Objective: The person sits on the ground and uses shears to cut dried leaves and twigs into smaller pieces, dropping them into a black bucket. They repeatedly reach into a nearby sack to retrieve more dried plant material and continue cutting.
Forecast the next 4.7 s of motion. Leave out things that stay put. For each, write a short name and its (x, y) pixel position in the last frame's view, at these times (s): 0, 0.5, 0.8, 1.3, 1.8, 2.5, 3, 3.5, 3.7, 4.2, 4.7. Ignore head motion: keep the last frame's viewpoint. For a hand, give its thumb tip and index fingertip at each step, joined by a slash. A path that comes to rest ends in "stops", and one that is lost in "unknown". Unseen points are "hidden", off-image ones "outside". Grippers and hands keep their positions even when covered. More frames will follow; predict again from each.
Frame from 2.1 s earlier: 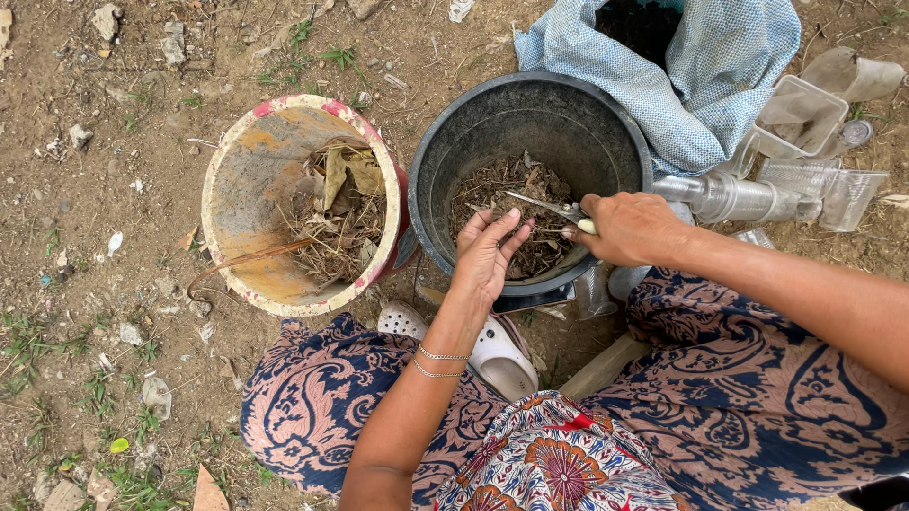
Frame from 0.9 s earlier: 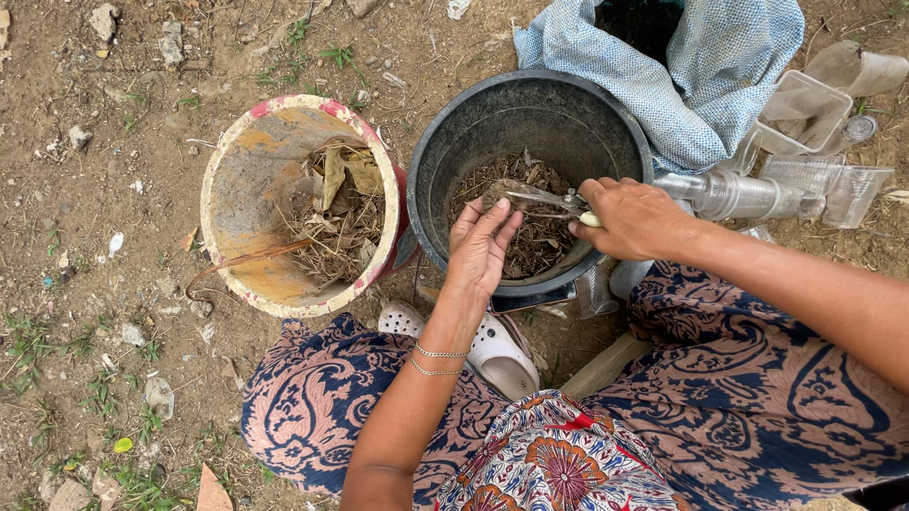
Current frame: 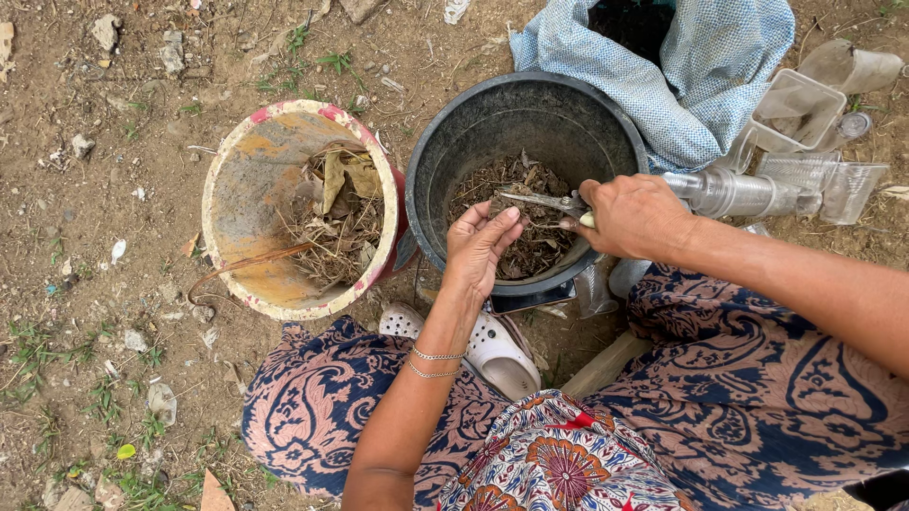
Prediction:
left hand: (511, 212)/(505, 204) (520, 215)/(514, 207) (517, 214)/(513, 205) (497, 204)/(489, 196) (517, 212)/(509, 203) (515, 211)/(509, 200) (510, 207)/(503, 198) (518, 211)/(512, 205) (515, 211)/(508, 209) (527, 215)/(521, 209) (524, 214)/(518, 209)
right hand: (566, 227)/(600, 205) (567, 229)/(598, 209) (568, 226)/(595, 210) (577, 220)/(610, 209) (581, 218)/(599, 187) (573, 219)/(598, 200) (576, 215)/(605, 207) (577, 225)/(602, 210) (565, 224)/(600, 217) stops

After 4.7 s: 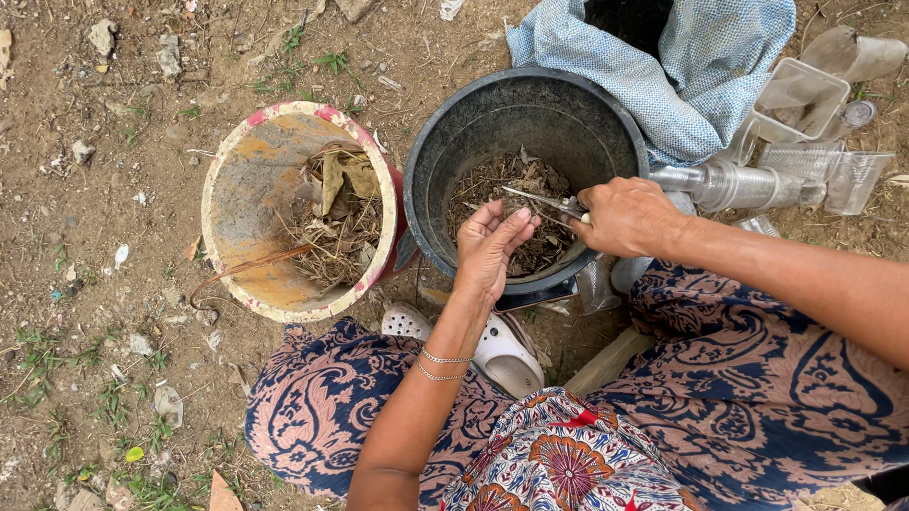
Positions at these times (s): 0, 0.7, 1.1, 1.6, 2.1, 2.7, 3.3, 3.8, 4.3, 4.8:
metal shears with pale handles: (568, 207) (583, 198) (570, 209) (570, 210) (572, 211) (571, 211) (569, 209) (576, 204) (580, 197) (593, 196)
small clump of dried leaves: (518, 209) (516, 199) (520, 199) (522, 200) (528, 208) (541, 215) (537, 213) (528, 207) stops
right hand: (566, 220)/(596, 216) (586, 218)/(617, 202) (570, 227)/(599, 213) (570, 227)/(597, 218) (569, 226)/(596, 223) (570, 228)/(597, 222) (570, 225)/(602, 225) (576, 224)/(591, 208) (582, 215)/(588, 181) (601, 215)/(596, 184)

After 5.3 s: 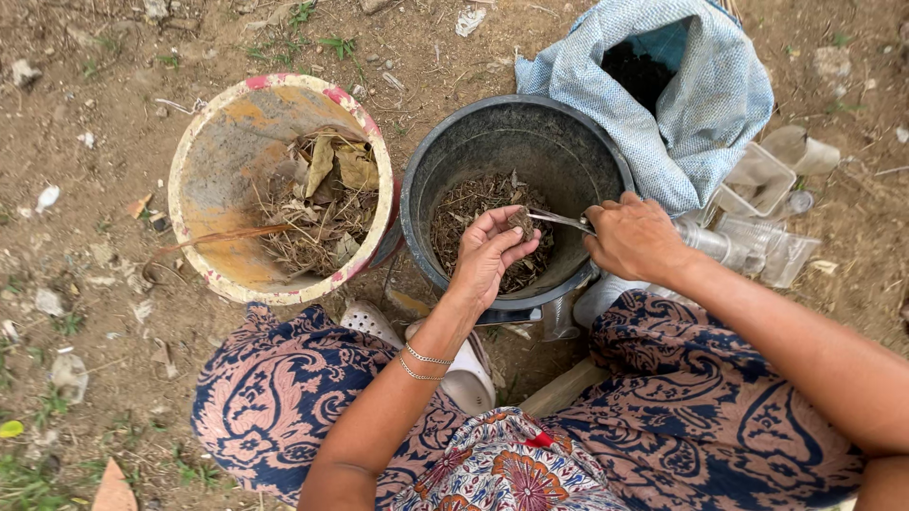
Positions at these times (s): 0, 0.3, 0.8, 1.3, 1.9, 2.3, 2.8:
small clump of dried leaves: (520, 223) (528, 220) (529, 227) (539, 234) (541, 232) (530, 225) (526, 226)
left hand: (518, 228)/(519, 211) (522, 227)/(517, 219) (524, 228)/(520, 223) (536, 239)/(530, 233) (537, 238)/(532, 232) (523, 225)/(518, 218) (523, 226)/(520, 220)
right hand: (590, 240)/(604, 225) (578, 244)/(592, 226) (557, 248)/(583, 233) (570, 255)/(584, 244) (559, 253)/(587, 244) (590, 252)/(592, 233) (575, 243)/(592, 234)

